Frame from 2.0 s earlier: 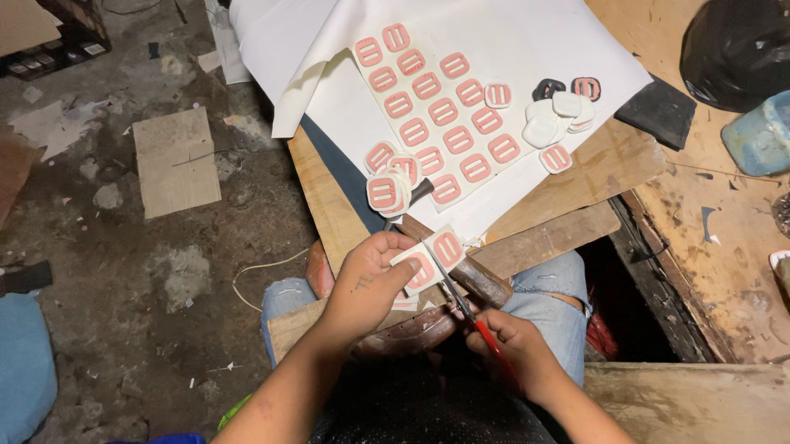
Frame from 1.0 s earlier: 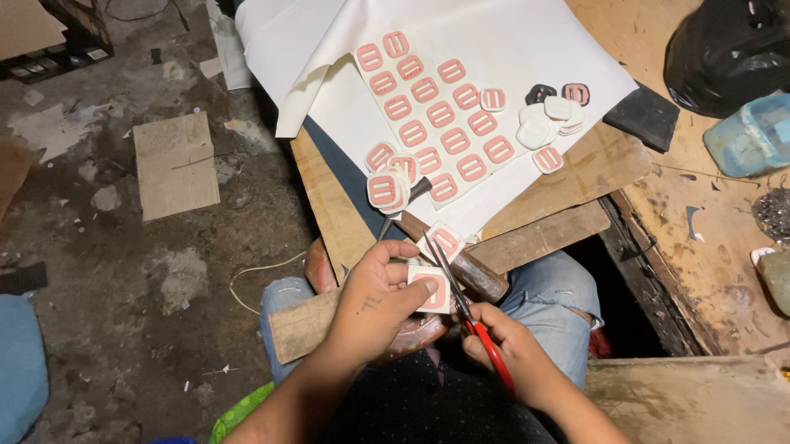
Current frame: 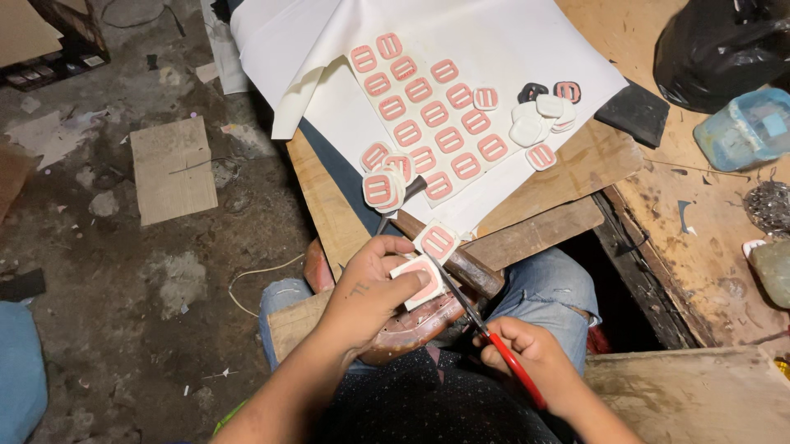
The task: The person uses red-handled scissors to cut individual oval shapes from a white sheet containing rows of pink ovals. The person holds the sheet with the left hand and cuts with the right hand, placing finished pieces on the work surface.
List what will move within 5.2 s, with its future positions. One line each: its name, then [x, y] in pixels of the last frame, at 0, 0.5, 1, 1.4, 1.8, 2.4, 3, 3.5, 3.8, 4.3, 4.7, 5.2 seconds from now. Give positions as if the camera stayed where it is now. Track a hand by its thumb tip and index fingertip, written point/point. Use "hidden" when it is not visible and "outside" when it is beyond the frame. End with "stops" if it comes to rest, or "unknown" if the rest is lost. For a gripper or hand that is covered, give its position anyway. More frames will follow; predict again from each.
red-handled scissors: [481, 328] [469, 312] [476, 321] [481, 322] [472, 322] [477, 322] [472, 320] [481, 324] [485, 312] [491, 307] [510, 278] [475, 306]
white cutout with pink oval: [418, 281] [427, 281] [423, 282] [420, 283] [428, 288] [424, 281] [429, 288] [410, 278] [390, 259] stops
white cutout with pink oval: [436, 242] [436, 242] [436, 242] [436, 242] [436, 242] [436, 242] [436, 242] [436, 242] [436, 242] [440, 248] [454, 291] [432, 273]
left hand: [424, 276]/[418, 250] [433, 280]/[445, 272] [428, 283]/[441, 280] [427, 284]/[428, 267] [438, 288]/[447, 287] [430, 283]/[440, 278] [436, 291]/[447, 290] [414, 284]/[421, 270] [393, 272]/[384, 231] [435, 260]/[426, 241] [455, 301]/[458, 295] [435, 272]/[441, 255]
right hand: [483, 355]/[480, 346] [466, 334]/[454, 322] [479, 345]/[469, 337] [484, 349]/[476, 339] [471, 347]/[458, 327] [480, 347]/[472, 337] [472, 347]/[458, 327] [479, 344]/[475, 338] [484, 332]/[477, 329] [480, 328]/[478, 319] [474, 316]/[490, 290] [467, 333]/[464, 313]

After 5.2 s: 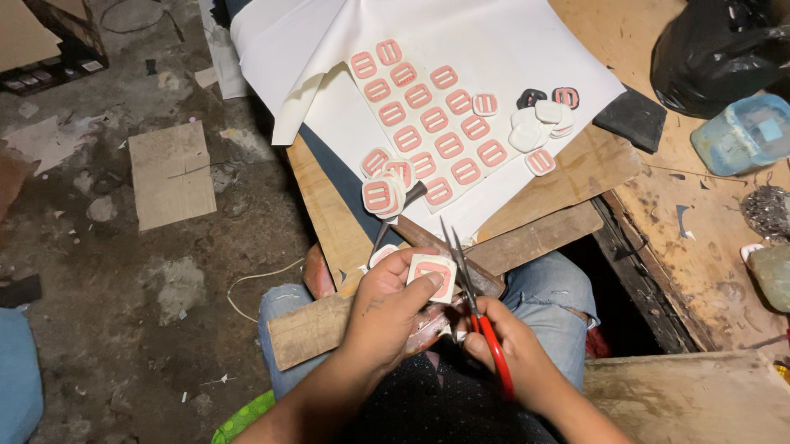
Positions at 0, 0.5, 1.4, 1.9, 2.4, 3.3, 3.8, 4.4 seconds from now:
red-handled scissors: [475, 311] [476, 316] [473, 328] [467, 318] [468, 315] [466, 317] [471, 320] [476, 327]
white cutout with pink oval: [432, 277] [426, 276] [409, 264] [419, 268] [425, 271] [428, 284] [429, 285] [420, 278]
left hand: [435, 277]/[441, 259] [431, 277]/[426, 254] [413, 262]/[410, 250] [420, 266]/[415, 255] [425, 269]/[418, 260] [432, 284]/[436, 268] [432, 287]/[434, 268] [422, 284]/[416, 263]
right hand: [467, 337]/[464, 317] [474, 342]/[467, 326] [476, 355]/[460, 339] [466, 345]/[454, 324] [466, 339]/[454, 322] [465, 337]/[451, 323] [468, 339]/[456, 325] [480, 350]/[471, 344]

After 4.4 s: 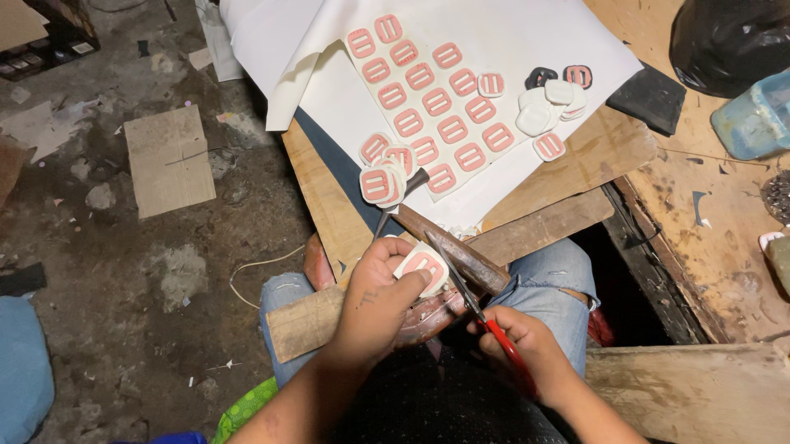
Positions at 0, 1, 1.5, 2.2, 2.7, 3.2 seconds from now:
white cutout with pink oval: [422, 269] [427, 273] [415, 262] [433, 283] [417, 285] [392, 260]
left hand: [425, 274]/[419, 252] [431, 279]/[449, 270] [417, 271]/[423, 251] [431, 282]/[448, 274] [414, 282]/[427, 271] [402, 264]/[395, 233]
right hand: [484, 339]/[474, 333] [483, 337]/[471, 328] [488, 343]/[482, 334] [479, 336]/[464, 320] [489, 343]/[488, 336] [485, 330]/[472, 331]

